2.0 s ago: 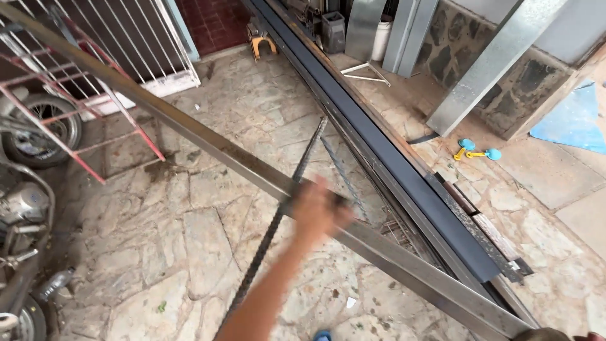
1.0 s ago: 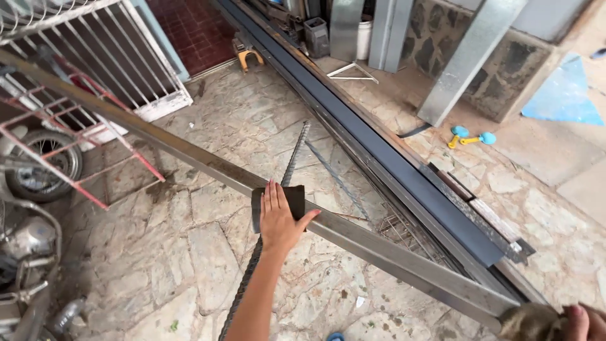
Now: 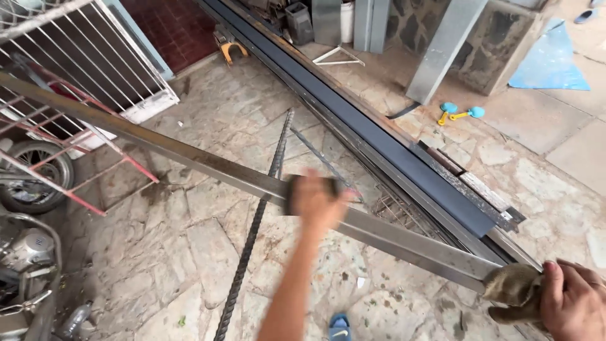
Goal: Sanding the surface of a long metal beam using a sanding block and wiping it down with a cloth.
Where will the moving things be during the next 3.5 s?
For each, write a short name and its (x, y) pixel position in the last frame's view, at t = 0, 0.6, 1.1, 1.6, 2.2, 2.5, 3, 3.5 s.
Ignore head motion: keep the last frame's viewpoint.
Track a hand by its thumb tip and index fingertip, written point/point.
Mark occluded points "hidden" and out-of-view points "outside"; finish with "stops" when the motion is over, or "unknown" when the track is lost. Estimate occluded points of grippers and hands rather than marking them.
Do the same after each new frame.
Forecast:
black sanding pad: (312, 195) (420, 247) (510, 282) (555, 312) (434, 261) (498, 284) (449, 265) (558, 312)
olive-brown cloth: (521, 294) (524, 296) outside outside outside outside outside outside
left hand: (356, 203)/(334, 191) (467, 279)/(428, 214) outside/(532, 264) outside/(563, 278) (522, 310)/(456, 233) outside/(513, 263) (535, 304)/(464, 233) outside/(551, 275)
right hand: (552, 262)/(547, 265) (537, 266)/(544, 267) outside outside outside outside outside outside

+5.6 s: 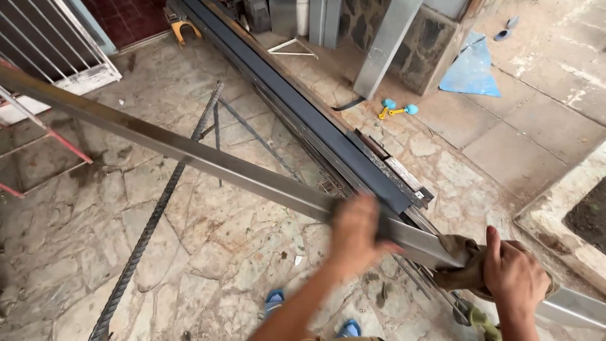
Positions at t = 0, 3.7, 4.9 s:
black sanding pad: (360, 219) (222, 165) (329, 204)
olive-brown cloth: (471, 266) (486, 272) (469, 266)
left hand: (392, 241)/(365, 195) (277, 200)/(246, 151) (385, 249)/(351, 190)
right hand: (494, 233)/(491, 268) (527, 232)/(510, 246) (478, 248)/(483, 252)

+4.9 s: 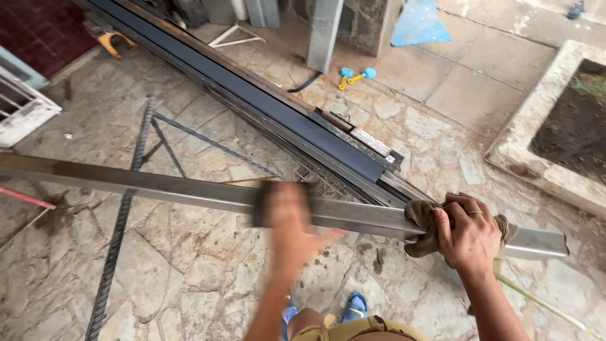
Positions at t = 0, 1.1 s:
black sanding pad: (283, 204) (137, 275)
olive-brown cloth: (434, 228) (344, 218)
left hand: (349, 234)/(302, 183) (110, 296)/(129, 269)
right hand: (438, 209)/(444, 211) (280, 193)/(294, 195)

